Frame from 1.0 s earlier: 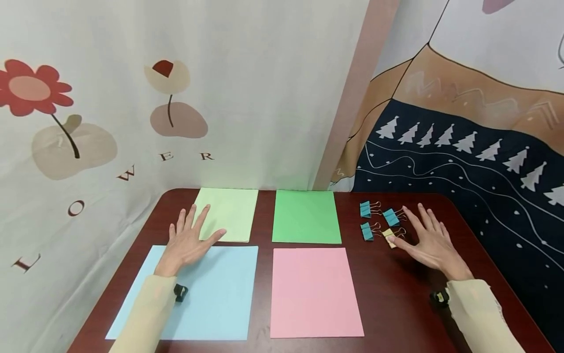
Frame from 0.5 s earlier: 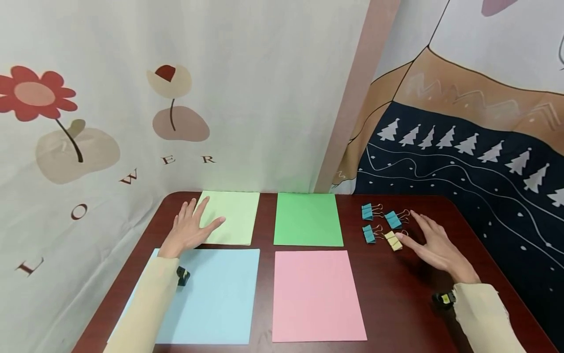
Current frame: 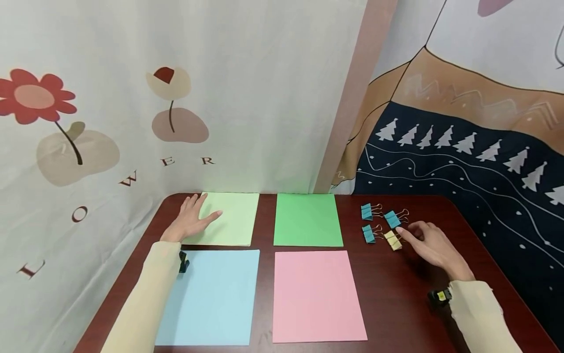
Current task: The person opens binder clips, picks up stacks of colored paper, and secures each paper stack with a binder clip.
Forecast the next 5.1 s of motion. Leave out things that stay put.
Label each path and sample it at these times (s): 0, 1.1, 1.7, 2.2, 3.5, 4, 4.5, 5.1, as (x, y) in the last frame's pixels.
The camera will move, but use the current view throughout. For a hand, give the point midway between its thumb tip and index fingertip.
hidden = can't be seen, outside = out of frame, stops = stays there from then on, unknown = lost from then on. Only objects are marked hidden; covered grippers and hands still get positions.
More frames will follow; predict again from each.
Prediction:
yellow binder clip: (394, 240) (394, 240) (394, 241) (395, 242) (399, 242) (394, 232) (390, 226) (384, 224)
right hand: (398, 230) (391, 238) (392, 233) (396, 243) (394, 240) (396, 235) (397, 231) (392, 231)

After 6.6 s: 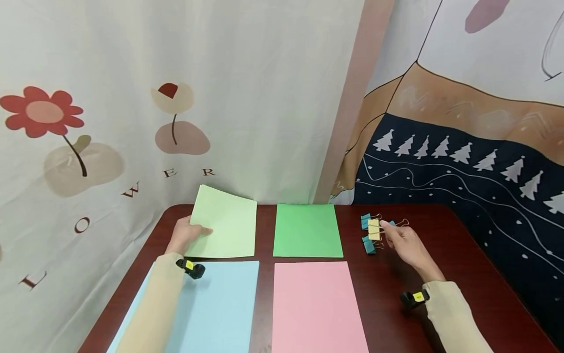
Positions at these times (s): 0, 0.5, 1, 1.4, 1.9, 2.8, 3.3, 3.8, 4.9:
pale green paper stack: (222, 225) (226, 221) (242, 219) (261, 219) (271, 222) (285, 228) (288, 230) (290, 231) (276, 225)
yellow binder clip: (374, 229) (367, 227) (357, 221) (350, 222) (340, 225) (332, 227) (328, 228) (327, 229) (311, 224)
left hand: (199, 226) (203, 222) (218, 222) (237, 224) (248, 226) (261, 230) (263, 232) (266, 233) (247, 225)
right hand: (383, 235) (375, 233) (365, 228) (359, 228) (348, 230) (338, 233) (336, 234) (332, 235) (312, 226)

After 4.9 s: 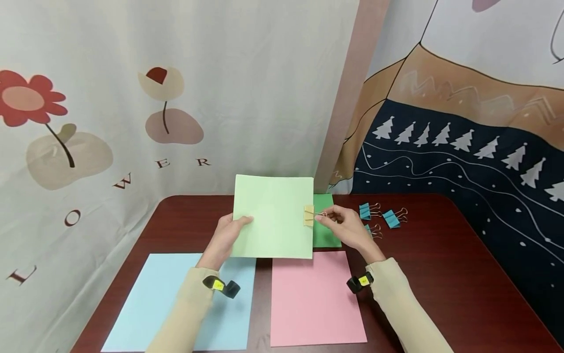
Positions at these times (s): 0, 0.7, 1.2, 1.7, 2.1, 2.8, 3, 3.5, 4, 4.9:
pale green paper stack: (273, 217) (252, 212) (236, 213) (227, 215) (223, 219) stops
yellow binder clip: (309, 216) (286, 210) (269, 211) (259, 212) (253, 215) stops
left hand: (244, 217) (221, 209) (205, 208) (194, 210) (190, 215) (190, 224) (190, 225) (188, 215) (192, 210) (174, 247)
right hand: (310, 217) (287, 211) (269, 209) (259, 214) (254, 214) (252, 215) (253, 215) (252, 208) (270, 205) (327, 214)

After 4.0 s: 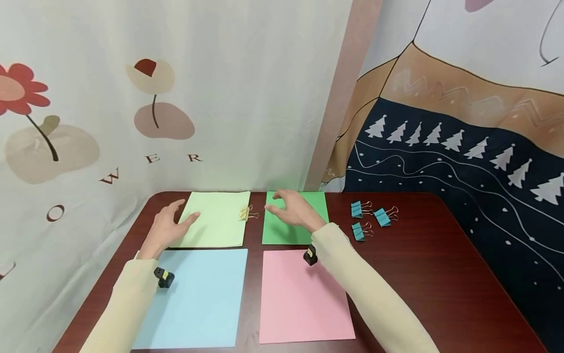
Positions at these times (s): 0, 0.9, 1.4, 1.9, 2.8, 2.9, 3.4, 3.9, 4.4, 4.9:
left hand: (182, 207) (163, 244) (155, 263) (145, 268) (137, 283) (136, 282) (133, 280) (125, 280) (130, 266) (135, 266)
right hand: (262, 203) (319, 212) (346, 219) (358, 224) (358, 224) (357, 224) (355, 229) (355, 226) (353, 229) (358, 228)

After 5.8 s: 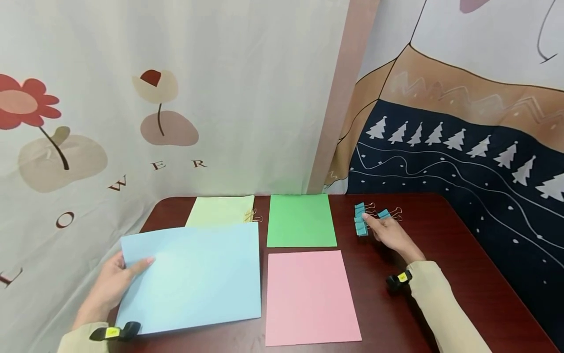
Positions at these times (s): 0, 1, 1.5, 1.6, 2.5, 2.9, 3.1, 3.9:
light blue paper stack: (192, 277) (234, 248) (253, 241) (256, 240) (267, 243) stops
teal binder clip: (360, 227) (352, 220) (347, 221) (345, 222) (338, 225) (334, 227) (331, 229) (327, 231)
left hand: (143, 255) (186, 226) (205, 217) (208, 217) (221, 221) stops
right hand: (366, 228) (358, 224) (353, 226) (352, 227) (345, 231) (342, 232) (339, 234) (328, 234)

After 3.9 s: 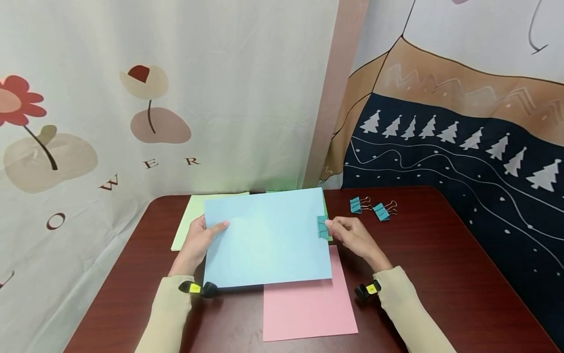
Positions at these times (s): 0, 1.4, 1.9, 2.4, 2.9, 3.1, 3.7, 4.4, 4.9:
light blue paper stack: (267, 238) (217, 254) (198, 271) (187, 288) (183, 295) (183, 296) stops
teal binder clip: (323, 227) (277, 244) (257, 259) (244, 275) (241, 283) stops
left hand: (218, 218) (167, 230) (148, 247) unknown
right hand: (324, 230) (278, 246) (257, 262) (243, 277) (242, 285) (241, 287) (242, 284) (266, 246) (296, 228)

